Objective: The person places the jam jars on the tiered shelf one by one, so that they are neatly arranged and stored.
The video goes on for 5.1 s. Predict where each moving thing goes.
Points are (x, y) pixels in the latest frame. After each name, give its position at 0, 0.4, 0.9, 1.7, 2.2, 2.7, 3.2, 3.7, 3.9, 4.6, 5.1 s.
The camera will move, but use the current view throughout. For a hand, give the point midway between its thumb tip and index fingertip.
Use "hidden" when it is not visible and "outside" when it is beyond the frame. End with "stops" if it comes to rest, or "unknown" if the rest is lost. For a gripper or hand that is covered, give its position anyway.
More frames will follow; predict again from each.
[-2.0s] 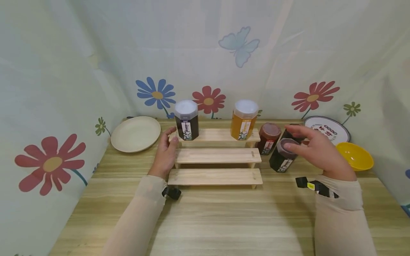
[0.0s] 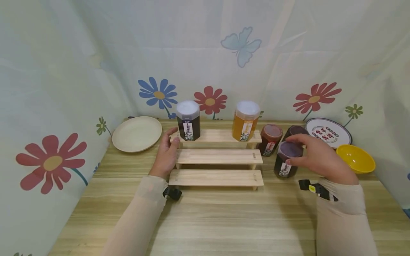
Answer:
purple jam jar: (288, 159) (281, 156) (265, 151) (262, 149) (254, 149) (247, 148) (241, 148) (237, 149) (236, 149) (232, 149) (228, 148)
right hand: (279, 151) (276, 148) (262, 142) (260, 140) (251, 140) (246, 139) (239, 140) (235, 140) (235, 140) (230, 140) (225, 139)

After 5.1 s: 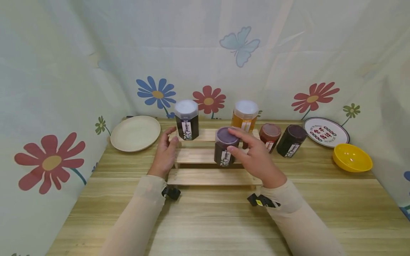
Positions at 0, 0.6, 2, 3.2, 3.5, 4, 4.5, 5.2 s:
purple jam jar: (226, 147) (220, 146) stops
red jam jar: (268, 139) (268, 139) (268, 139) (267, 140) (268, 143) (268, 143) (269, 145) (277, 153)
right hand: (224, 138) (217, 137) (251, 125) (263, 131) (265, 133) (262, 134) (262, 135) (269, 143)

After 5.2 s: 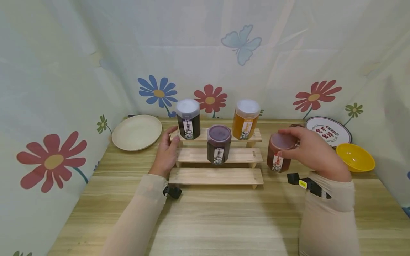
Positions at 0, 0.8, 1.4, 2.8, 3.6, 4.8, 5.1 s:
red jam jar: (281, 152) (263, 168) (254, 168) (241, 169) (231, 174) (213, 176) (208, 176)
right hand: (271, 142) (255, 159) (249, 159) (237, 161) (227, 167) (208, 171) (203, 170)

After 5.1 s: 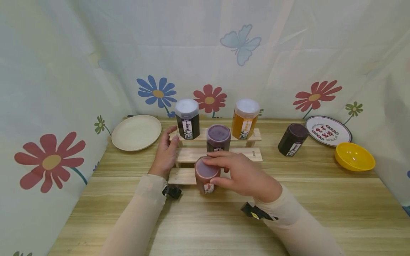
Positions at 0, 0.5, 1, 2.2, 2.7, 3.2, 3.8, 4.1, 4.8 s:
red jam jar: (208, 176) (203, 173) (200, 171) (189, 168) stops
right hand: (203, 170) (200, 168) (200, 168) (189, 166) (210, 163) (267, 130) (289, 128) (288, 129) (287, 132)

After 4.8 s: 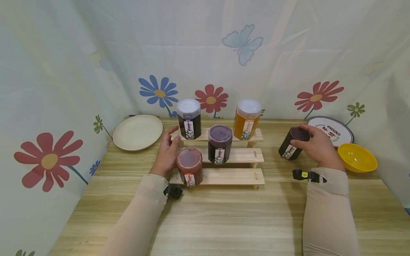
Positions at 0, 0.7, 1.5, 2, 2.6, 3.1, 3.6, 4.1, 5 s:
black jam jar: (293, 144) (294, 145) (286, 156) (273, 165) (264, 168) (260, 168) (254, 168) (251, 168) (246, 168)
right hand: (289, 133) (287, 133) (276, 145) (264, 155) (256, 158) (253, 160) (249, 159) (249, 158) (244, 158)

